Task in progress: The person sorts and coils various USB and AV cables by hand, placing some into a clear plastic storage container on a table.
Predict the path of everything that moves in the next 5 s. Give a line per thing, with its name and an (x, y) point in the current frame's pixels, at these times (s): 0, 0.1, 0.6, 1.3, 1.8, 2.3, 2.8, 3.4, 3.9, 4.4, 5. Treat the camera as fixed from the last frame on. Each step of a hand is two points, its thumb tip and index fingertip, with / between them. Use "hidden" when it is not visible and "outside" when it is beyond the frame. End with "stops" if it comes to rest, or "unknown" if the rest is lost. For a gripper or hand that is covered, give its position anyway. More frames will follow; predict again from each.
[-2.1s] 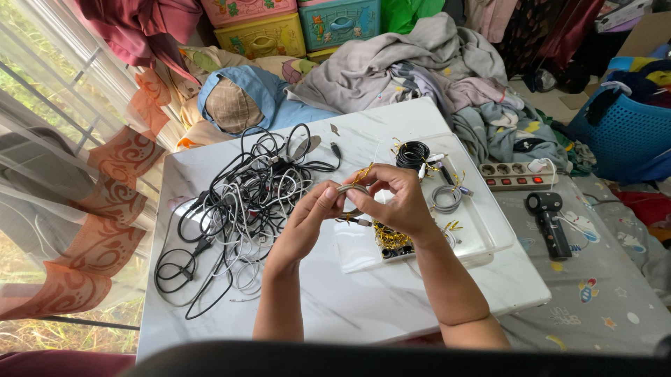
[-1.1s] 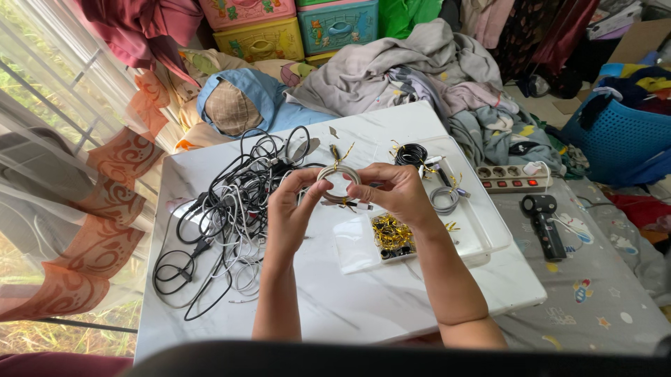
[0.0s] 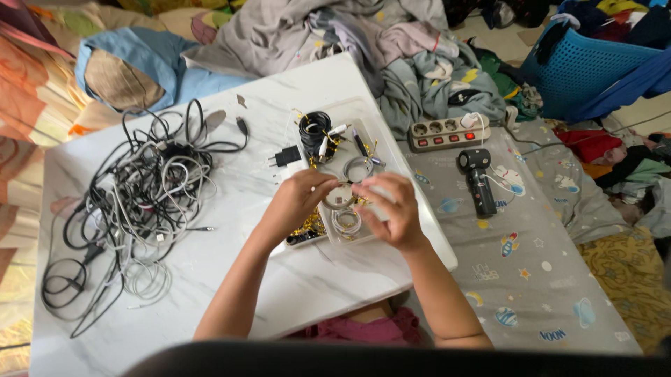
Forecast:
coiled grey-beige cable with gold twist tie: (341, 195) (349, 195) (361, 183) (352, 209) stops
black AV cable with red plugs: hidden hidden hidden hidden hidden hidden hidden hidden hidden (79, 144) (120, 192)
tangled bunch of black and white cables: (147, 194) (147, 194) (147, 194) (147, 194) (147, 194) (147, 194) (147, 194) (147, 194) (129, 202) (117, 199) (129, 201)
left hand: (332, 186)/(333, 184) (344, 184)/(349, 178) (326, 204)/(323, 194) (333, 220)/(339, 202) (337, 223)/(341, 213) (297, 200)/(299, 187) (260, 196)/(255, 181) (127, 236)/(119, 214) (152, 215)/(135, 201) (161, 209)/(133, 197) (171, 189)/(116, 155)
right hand: (353, 211)/(354, 187) (362, 193)/(365, 168) (366, 183)/(368, 158) (356, 203)/(356, 192) (359, 208)/(345, 196) (361, 197)/(353, 190) (317, 182)/(307, 176) (175, 205)/(167, 205) (163, 183)/(158, 185) (101, 145)/(92, 139) (115, 204)/(92, 197)

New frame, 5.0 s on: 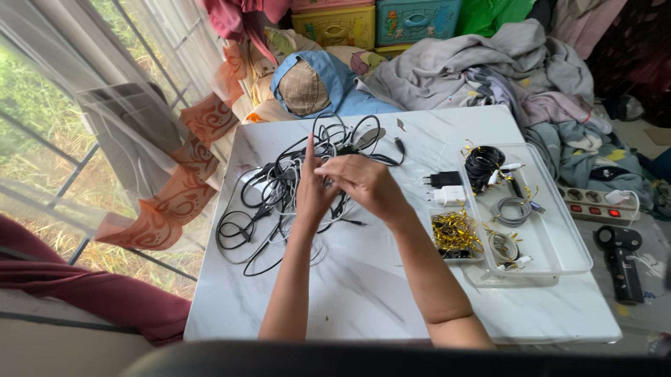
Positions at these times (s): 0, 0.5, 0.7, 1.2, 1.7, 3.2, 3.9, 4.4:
black AV cable with red plugs: (319, 170) (312, 159) (289, 180) (289, 246) (231, 201) (310, 159) (301, 191) (236, 228)
tangled bunch of black and white cables: (306, 180) (319, 179) (317, 178) (311, 175) (309, 175) (315, 195) (324, 185) (321, 196)
left hand: (339, 180)/(311, 142) (328, 140)/(335, 139) (312, 150)/(321, 142) (305, 249)/(303, 220) (241, 190)/(275, 186) (315, 152)/(314, 144) (300, 158)/(304, 148) (243, 191)/(239, 192)
right hand: (331, 175)/(324, 165) (324, 178)/(327, 149) (324, 178)/(331, 159) (327, 165)/(331, 142) (339, 190)/(341, 138) (321, 161)/(327, 148) (351, 145)/(348, 133) (340, 171)/(341, 144)

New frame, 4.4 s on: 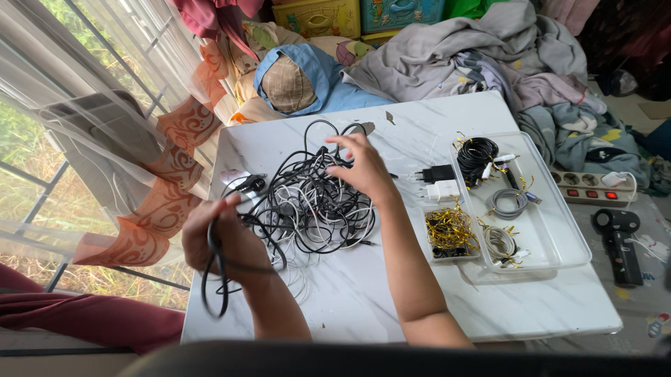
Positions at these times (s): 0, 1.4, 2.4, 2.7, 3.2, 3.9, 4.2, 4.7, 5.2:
black AV cable with red plugs: (218, 246) (229, 250) (348, 228) (378, 213) (401, 215) (421, 206) (403, 194) (387, 229) (354, 232)
tangled bunch of black and white cables: (312, 199) (287, 225) (312, 217) (309, 194) (315, 173) stops
left hand: (224, 207)/(219, 209) (240, 237)/(252, 251) (329, 251)/(334, 237) (318, 218)/(321, 204) (318, 210)/(323, 201) (319, 215)/(308, 209) (334, 180)/(339, 160) (356, 178)/(391, 178) (341, 183)/(361, 149)
right hand: (330, 172)/(330, 145) (327, 216)/(326, 198) (362, 211)/(364, 206) (382, 198)/(388, 193) (420, 180)/(426, 176) (454, 165)/(458, 154) (424, 165)/(428, 156) (389, 180)/(379, 160) (372, 206)/(366, 195)

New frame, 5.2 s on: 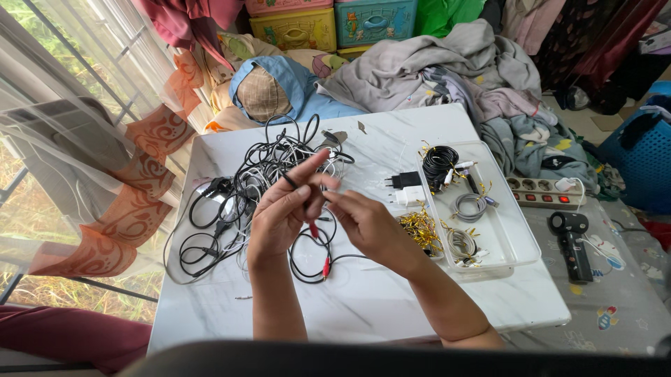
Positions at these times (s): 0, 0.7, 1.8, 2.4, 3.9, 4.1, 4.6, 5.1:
black AV cable with red plugs: (316, 232) (309, 229) (336, 224) (291, 229) (309, 226) (328, 214) (277, 197) (296, 217)
left hand: (301, 186)/(322, 155) (271, 171)/(288, 143) (332, 229)/(353, 242) (223, 162)/(242, 132) (291, 187)/(302, 156) (326, 219)/(346, 214) (209, 175)/(233, 146) (231, 163)/(243, 139)
right hand: (332, 208)/(327, 198) (320, 226)/(314, 214) (347, 206)/(343, 194) (311, 248)/(306, 237) (327, 242)/(324, 233) (345, 214)/(342, 204) (309, 223)/(304, 216) (348, 274)/(338, 271)

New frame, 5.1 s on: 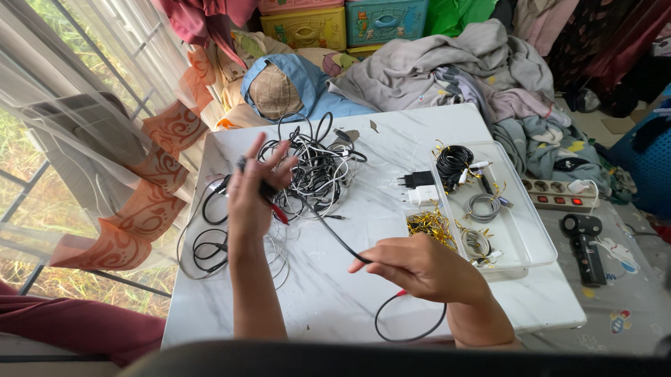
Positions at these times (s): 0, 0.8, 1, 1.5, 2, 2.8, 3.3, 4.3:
black AV cable with red plugs: (315, 215) (324, 198) (309, 196) (330, 198) (354, 226) (323, 218) (345, 213) (315, 193)
left hand: (250, 161)/(261, 138) (307, 198)/(340, 182) (289, 186)/(318, 161) (342, 208)/(347, 165) (355, 232)/(384, 233) (310, 204)/(337, 186) (351, 217)/(369, 189) (308, 184)/(331, 156)
right hand: (367, 272)/(357, 269) (390, 210)/(382, 205) (360, 242)/(354, 237) (362, 287)/(357, 286) (389, 221)/(382, 211) (372, 224)/(363, 215) (394, 263)/(392, 254) (376, 206)/(372, 196)

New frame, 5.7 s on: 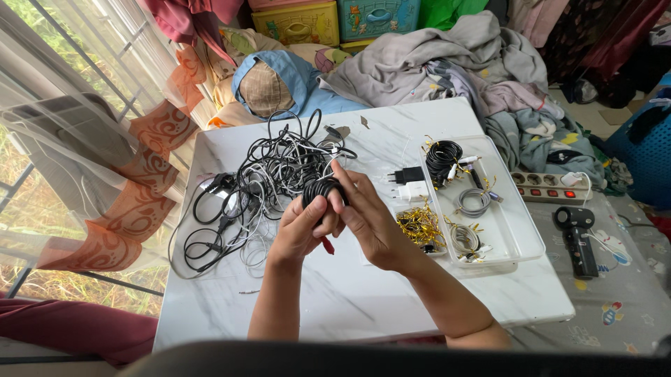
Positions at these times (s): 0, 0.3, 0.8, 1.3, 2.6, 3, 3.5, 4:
black AV cable with red plugs: (323, 193) (328, 192) (335, 199) (292, 175) (354, 228) (340, 222) stops
left hand: (318, 197)/(339, 210) (330, 199)/(349, 209) (314, 187)/(337, 217) (268, 192)/(295, 186) (342, 225)/(354, 227) (319, 215)/(329, 235) (333, 232)/(342, 227) (327, 218)/(341, 225)
right hand: (348, 207)/(338, 167) (349, 202)/(335, 164) (354, 202)/(333, 167) (328, 236)/(318, 213) (359, 220)/(356, 206) (348, 221)/(341, 204) (353, 218)/(346, 203) (359, 213)/(350, 200)

